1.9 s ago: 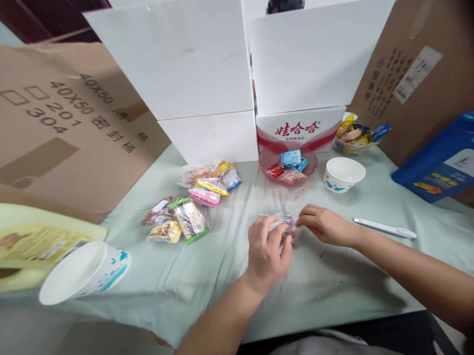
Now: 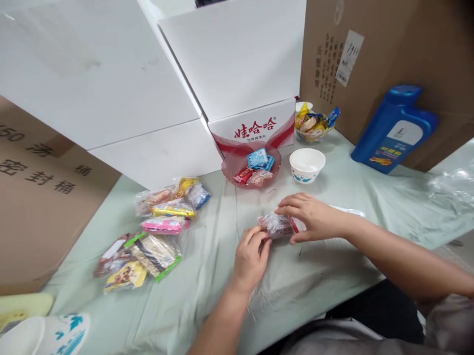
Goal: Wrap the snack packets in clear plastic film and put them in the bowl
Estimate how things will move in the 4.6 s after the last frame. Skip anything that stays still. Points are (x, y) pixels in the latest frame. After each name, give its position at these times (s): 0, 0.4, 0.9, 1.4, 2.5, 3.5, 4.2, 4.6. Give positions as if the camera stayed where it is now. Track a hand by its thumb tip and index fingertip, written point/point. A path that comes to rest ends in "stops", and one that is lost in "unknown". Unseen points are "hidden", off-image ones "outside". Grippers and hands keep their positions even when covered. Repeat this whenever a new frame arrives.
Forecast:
red-edged brown snack packet: (278, 226) (274, 225) (274, 225) (274, 225) (274, 234) (272, 237) (256, 147) (253, 166)
clear plastic film sheet: (276, 224) (271, 220) (265, 225) (269, 224) (266, 237) (267, 246) (286, 240) (282, 252)
left hand: (266, 238)/(269, 235) (242, 235)/(239, 237) (236, 227)/(234, 226) (249, 231)/(249, 217) (275, 272)/(255, 221) (280, 278)/(255, 226) (279, 279)/(258, 228) (279, 278)/(258, 229)
right hand: (288, 236)/(278, 212) (287, 199)/(285, 202) (290, 197)/(288, 199) (289, 206)/(281, 208) (282, 254)/(264, 218) (277, 257)/(263, 224) (258, 165)/(252, 135) (258, 242)/(249, 225)

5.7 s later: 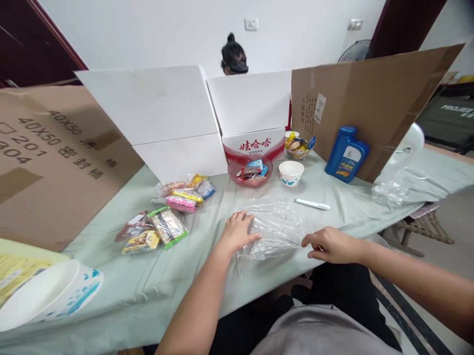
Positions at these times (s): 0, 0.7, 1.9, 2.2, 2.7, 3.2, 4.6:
clear plastic film sheet: (274, 230) (271, 223) (276, 207) (273, 207) (267, 207) (269, 207) (269, 212)
left hand: (259, 235)/(254, 217) (254, 236)/(242, 212) (257, 257)/(261, 230) (248, 230)/(250, 232) (242, 212)/(233, 203) (239, 206)/(228, 202) (234, 230)/(238, 215)
right hand: (311, 256)/(303, 252) (283, 220)/(284, 199) (305, 203)/(287, 201) (301, 215)/(296, 215) (293, 199)/(290, 191) (294, 198)/(292, 193) (303, 214)/(291, 205)

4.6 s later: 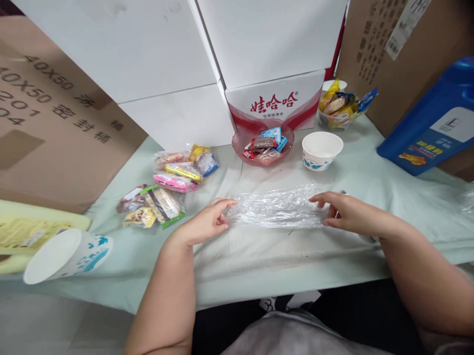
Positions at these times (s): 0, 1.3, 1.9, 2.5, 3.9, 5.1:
clear plastic film sheet: (277, 208) (272, 204) (269, 204) (277, 204) (275, 208) (271, 236)
left hand: (229, 226)/(238, 204) (234, 217)/(240, 198) (227, 204)/(227, 193) (240, 228)/(246, 220) (266, 234)/(265, 206) (293, 259)/(294, 235)
right hand: (326, 219)/(310, 201) (308, 205)/(306, 192) (308, 234)/(300, 220) (326, 216)/(319, 221) (296, 237)/(290, 205) (319, 259)/(311, 261)

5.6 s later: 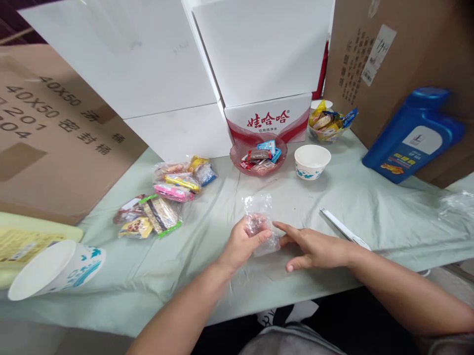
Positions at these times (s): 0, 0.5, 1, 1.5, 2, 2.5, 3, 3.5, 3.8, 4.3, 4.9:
clear plastic film sheet: (261, 225) (271, 230) (266, 238) (269, 240) (268, 238) (279, 237) (283, 237) (277, 235) (272, 237) hidden hidden
white utility knife: (346, 230) (346, 230) (346, 230) (346, 230) (346, 230) (346, 230) (346, 230) (346, 230) (346, 230) (346, 230) (354, 242)
left hand: (271, 231)/(265, 223) (255, 216)/(254, 206) (259, 231)/(263, 215) (260, 232)/(266, 223) (258, 230)/(269, 225) (267, 239)/(282, 218) (275, 243)/(280, 241) (273, 247)/(278, 244) (262, 240)/(262, 241) (261, 232)/(261, 233) (264, 233)/(263, 230)
right hand: (288, 269)/(271, 224) (282, 263)/(278, 262) (283, 267)/(282, 268) (280, 270)/(274, 248) (277, 263)/(269, 263) (281, 233)/(279, 233) (280, 224)/(283, 225) (282, 232)/(279, 228) (280, 241)/(276, 241) (304, 168)/(303, 168) (326, 223)/(322, 217)

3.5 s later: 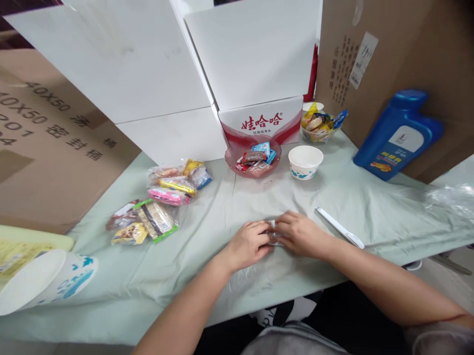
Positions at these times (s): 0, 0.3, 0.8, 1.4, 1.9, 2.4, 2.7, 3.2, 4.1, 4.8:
pink snack packet: (167, 195) (167, 195) (167, 195) (167, 195) (169, 201) (244, 202) (265, 213) (263, 213) (269, 213) (265, 215)
clear plastic film sheet: hidden hidden hidden (164, 196) (167, 201) (240, 200) (264, 212) (261, 210) (259, 211) (269, 218)
white utility knife: (340, 227) (340, 227) (340, 227) (347, 238) (346, 236) (353, 232) (351, 223) (301, 206) (331, 204) (331, 204)
left hand: (270, 247)/(275, 244) (259, 240)/(259, 241) (258, 233)/(258, 233) (261, 234)/(260, 231) (181, 202)/(180, 197) (232, 210)/(232, 206) (257, 225)/(259, 220) (257, 223)/(259, 220) (226, 211)/(222, 205) (247, 222)/(253, 225)
right hand: (279, 231)/(275, 227) (277, 240)/(273, 241) (299, 169)/(297, 168) (321, 221)/(316, 215) (332, 214)/(335, 208) (350, 232)/(345, 221) (346, 223)/(337, 215) (278, 210)/(271, 208) (286, 203)/(282, 199) (291, 198)/(287, 192)

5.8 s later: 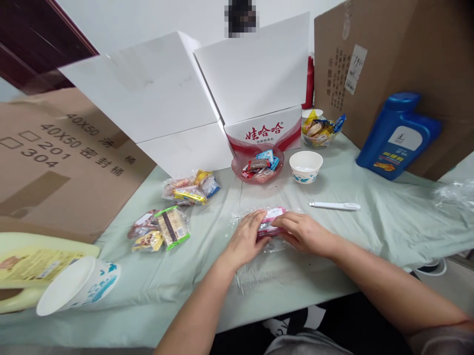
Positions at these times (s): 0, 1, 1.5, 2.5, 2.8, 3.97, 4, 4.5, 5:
pink snack packet: (272, 221) (273, 221) (258, 208) (243, 149) (249, 158) stops
clear plastic film sheet: (270, 237) (276, 238) (269, 241) (268, 231) (268, 232) (277, 243) (278, 243) (285, 255) (294, 250)
left hand: (267, 236)/(269, 212) (263, 236)/(273, 219) (250, 211)/(246, 203) (238, 146)/(231, 145) (258, 180)/(257, 179) (241, 216)/(238, 204) (243, 216)/(241, 205) (279, 269)/(284, 235) (280, 273)/(287, 239)
right hand: (279, 234)/(269, 227) (296, 217)/(290, 217) (283, 235)/(280, 225) (284, 228)/(284, 204) (285, 232)/(284, 206) (290, 213)/(290, 201) (293, 210)/(292, 198) (294, 202)/(294, 200) (313, 186)/(308, 184)

